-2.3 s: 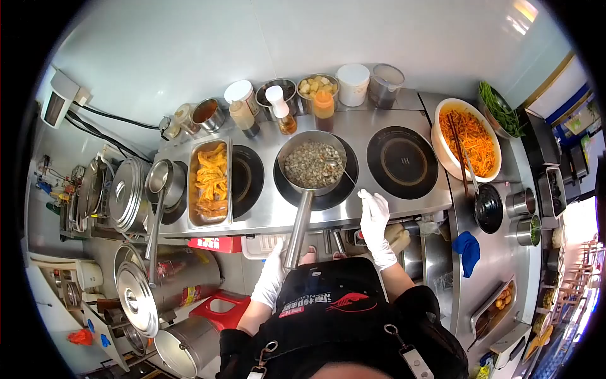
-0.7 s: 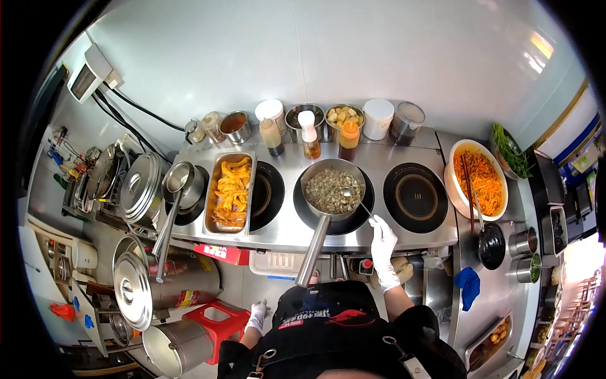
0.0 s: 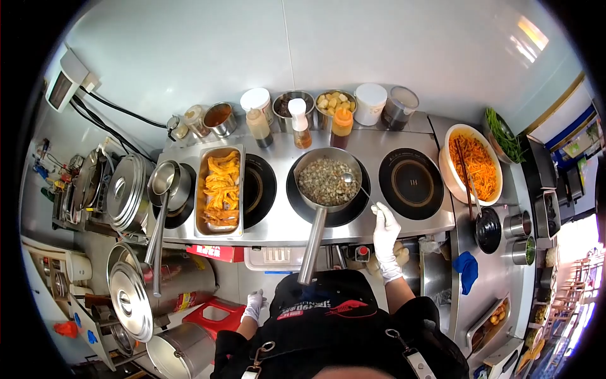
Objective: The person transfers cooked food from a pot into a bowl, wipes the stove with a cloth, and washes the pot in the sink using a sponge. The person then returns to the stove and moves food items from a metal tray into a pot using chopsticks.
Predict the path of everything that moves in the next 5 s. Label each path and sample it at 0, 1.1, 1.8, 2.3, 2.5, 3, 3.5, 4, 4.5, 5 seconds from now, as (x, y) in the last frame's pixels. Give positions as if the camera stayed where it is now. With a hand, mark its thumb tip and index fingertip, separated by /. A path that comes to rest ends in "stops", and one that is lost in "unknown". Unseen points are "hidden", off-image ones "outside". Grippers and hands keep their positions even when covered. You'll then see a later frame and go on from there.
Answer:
long metal spoon: (360, 188) (364, 181) (365, 183) (365, 185) (361, 186) (321, 200) (344, 191) (336, 188) (332, 169) (342, 192)
left hand: (261, 289)/(260, 292) (264, 289)/(265, 292) (265, 286)/(265, 289) (266, 286)/(266, 290) (266, 286)/(265, 289) (305, 254)/(311, 258) (316, 259)/(318, 260) (315, 258)/(317, 262) (315, 257)/(317, 264) (315, 258)/(316, 258)
right hand: (379, 212)/(378, 204) (384, 205)/(383, 197) (385, 208)/(385, 201) (385, 210)/(384, 203) (383, 209)/(382, 201) (331, 214)/(326, 204) (356, 202)/(353, 193) (346, 195)/(344, 188) (335, 178)/(334, 174) (363, 202)/(356, 194)

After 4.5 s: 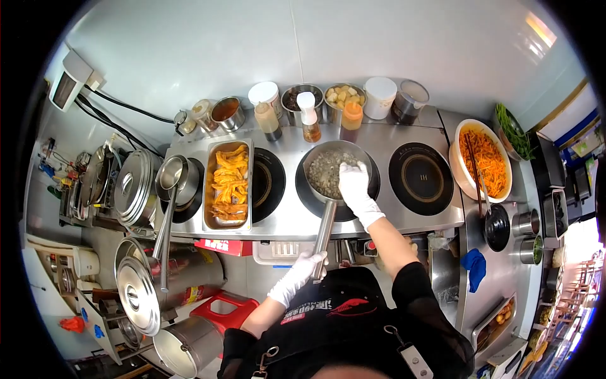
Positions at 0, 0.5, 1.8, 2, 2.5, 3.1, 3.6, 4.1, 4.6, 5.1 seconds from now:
long metal spoon: (342, 163) (352, 187) (353, 188) (358, 182) (349, 163) (353, 182) (365, 174) (368, 169) (369, 192) (372, 193)
left hand: (324, 252)/(326, 259) (324, 253)/(325, 253) (325, 253)/(327, 256) (325, 253)/(325, 255) (325, 254)/(325, 255) (324, 253)/(325, 258) (317, 260)/(320, 260) (324, 252)/(326, 256) (320, 253)/(324, 255) (303, 247)/(314, 250)
right hand: (345, 172)/(344, 168) (373, 197)/(366, 188) (372, 200)/(369, 194) (379, 194)/(374, 189) (367, 177)/(363, 168) (379, 197)/(377, 196) (385, 190)/(380, 180) (386, 197)/(384, 187) (381, 215)/(379, 206) (384, 216)/(384, 209)

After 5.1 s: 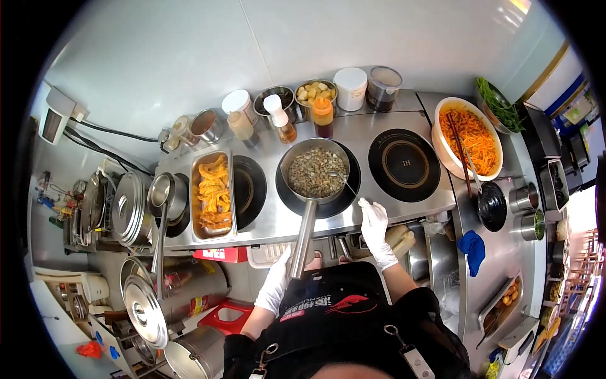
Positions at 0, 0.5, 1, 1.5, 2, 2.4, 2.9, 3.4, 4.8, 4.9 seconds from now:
long metal spoon: (347, 186) (345, 186) (343, 187) (343, 189) (343, 190) (344, 194) (346, 197) (348, 198) (340, 198) (336, 197)
left hand: (286, 247)/(298, 250) (287, 251)/(297, 251) (287, 249)/(299, 250) (285, 248)/(302, 250) (286, 248)/(302, 250) (311, 254)/(313, 257) (324, 242)/(319, 246) (329, 235)/(320, 240) (305, 244)/(316, 249) (300, 241)/(314, 248)
right hand: (364, 208)/(362, 201) (364, 209)/(362, 203) (363, 212)/(361, 206) (362, 213)/(360, 204) (361, 215)/(360, 207) (361, 217)/(360, 209) (361, 219)/(360, 210) (365, 219)/(364, 210) (355, 220)/(353, 217) (354, 221)/(350, 217)

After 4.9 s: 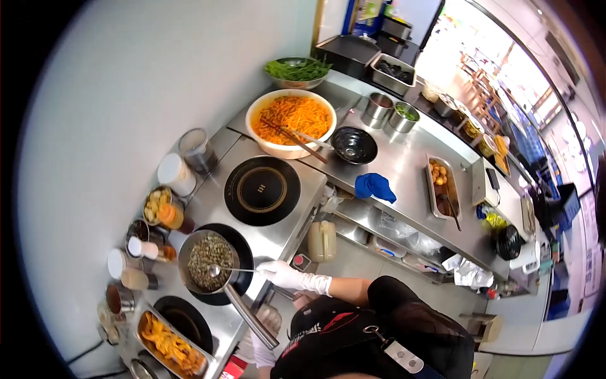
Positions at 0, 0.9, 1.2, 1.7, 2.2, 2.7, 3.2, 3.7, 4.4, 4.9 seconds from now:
steel saucepan with long handle: (209, 263) (229, 256) (275, 198) (352, 132) (376, 136) (369, 141) (369, 139) (366, 134) stops
long metal spoon: (233, 270) (378, 149) (383, 148) (413, 149) (429, 143) (410, 141) (413, 145) (416, 145) (403, 142) (408, 142)
left hand: (252, 318)/(267, 311) (293, 313)/(292, 306) (364, 265)/(354, 257) (399, 184)/(391, 183) (397, 175)/(390, 173) (377, 182)/(368, 173) (379, 176)/(369, 166) (375, 169)/(366, 158) (382, 170)/(377, 163) (387, 169)/(381, 164)
right hand: (261, 273)/(257, 272) (392, 157)/(391, 156) (401, 154)/(399, 150) (430, 161)/(430, 161) (443, 157)/(441, 156) (419, 151)/(415, 150) (422, 157)/(418, 156) (424, 157)/(420, 156) (411, 152)/(407, 152) (416, 153)/(412, 153)

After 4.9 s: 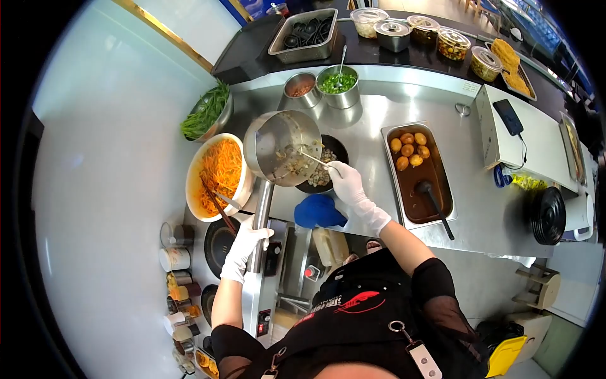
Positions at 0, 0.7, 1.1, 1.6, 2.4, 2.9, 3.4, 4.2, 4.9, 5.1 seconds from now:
steel saucepan with long handle: (282, 153) (284, 149) (286, 151) (286, 152) (287, 152) (281, 156) (268, 183) (278, 220) stops
long metal spoon: (312, 158) (330, 170) (327, 152) (328, 156) (329, 161) (344, 148) (332, 149) (328, 148) (327, 147) (323, 146)
left hand: (272, 232)/(268, 225) (274, 231)/(269, 221) (275, 232)/(270, 223) (275, 232)/(272, 222) (273, 231)/(269, 222) (273, 233)/(269, 225) (279, 268)/(281, 259) (294, 294)/(290, 290) (296, 292)/(290, 287) (296, 293)/(293, 290)
right hand: (331, 168)/(328, 166) (350, 180)/(349, 178) (345, 161)/(342, 158) (346, 166)/(343, 164) (347, 169)/(346, 168) (363, 164)/(361, 166) (346, 149)/(344, 148) (345, 145)/(345, 143) (342, 144)/(342, 141) (338, 143)/(336, 142)

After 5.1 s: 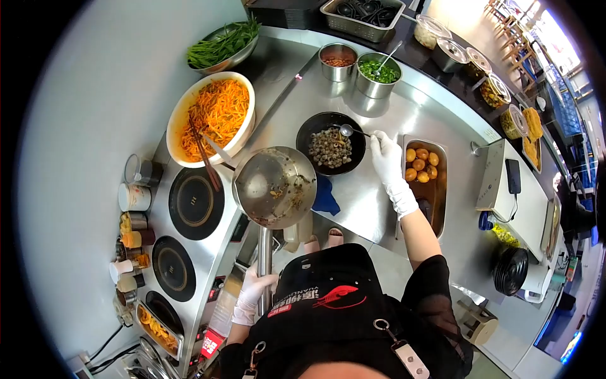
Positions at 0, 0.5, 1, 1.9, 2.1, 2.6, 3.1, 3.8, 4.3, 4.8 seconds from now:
long metal spoon: (357, 132) (356, 135) (362, 133) (361, 138) (359, 141) (361, 150) (357, 144) (361, 147) (338, 195) (344, 157)
right hand: (374, 137)/(371, 134) (374, 134)/(370, 133) (388, 132)/(383, 134) (384, 152)/(380, 146) (381, 151)/(376, 148) (388, 150)/(382, 152) (380, 150)/(375, 148) (390, 148)/(384, 148) (350, 193)/(344, 186) (362, 177)/(359, 168)

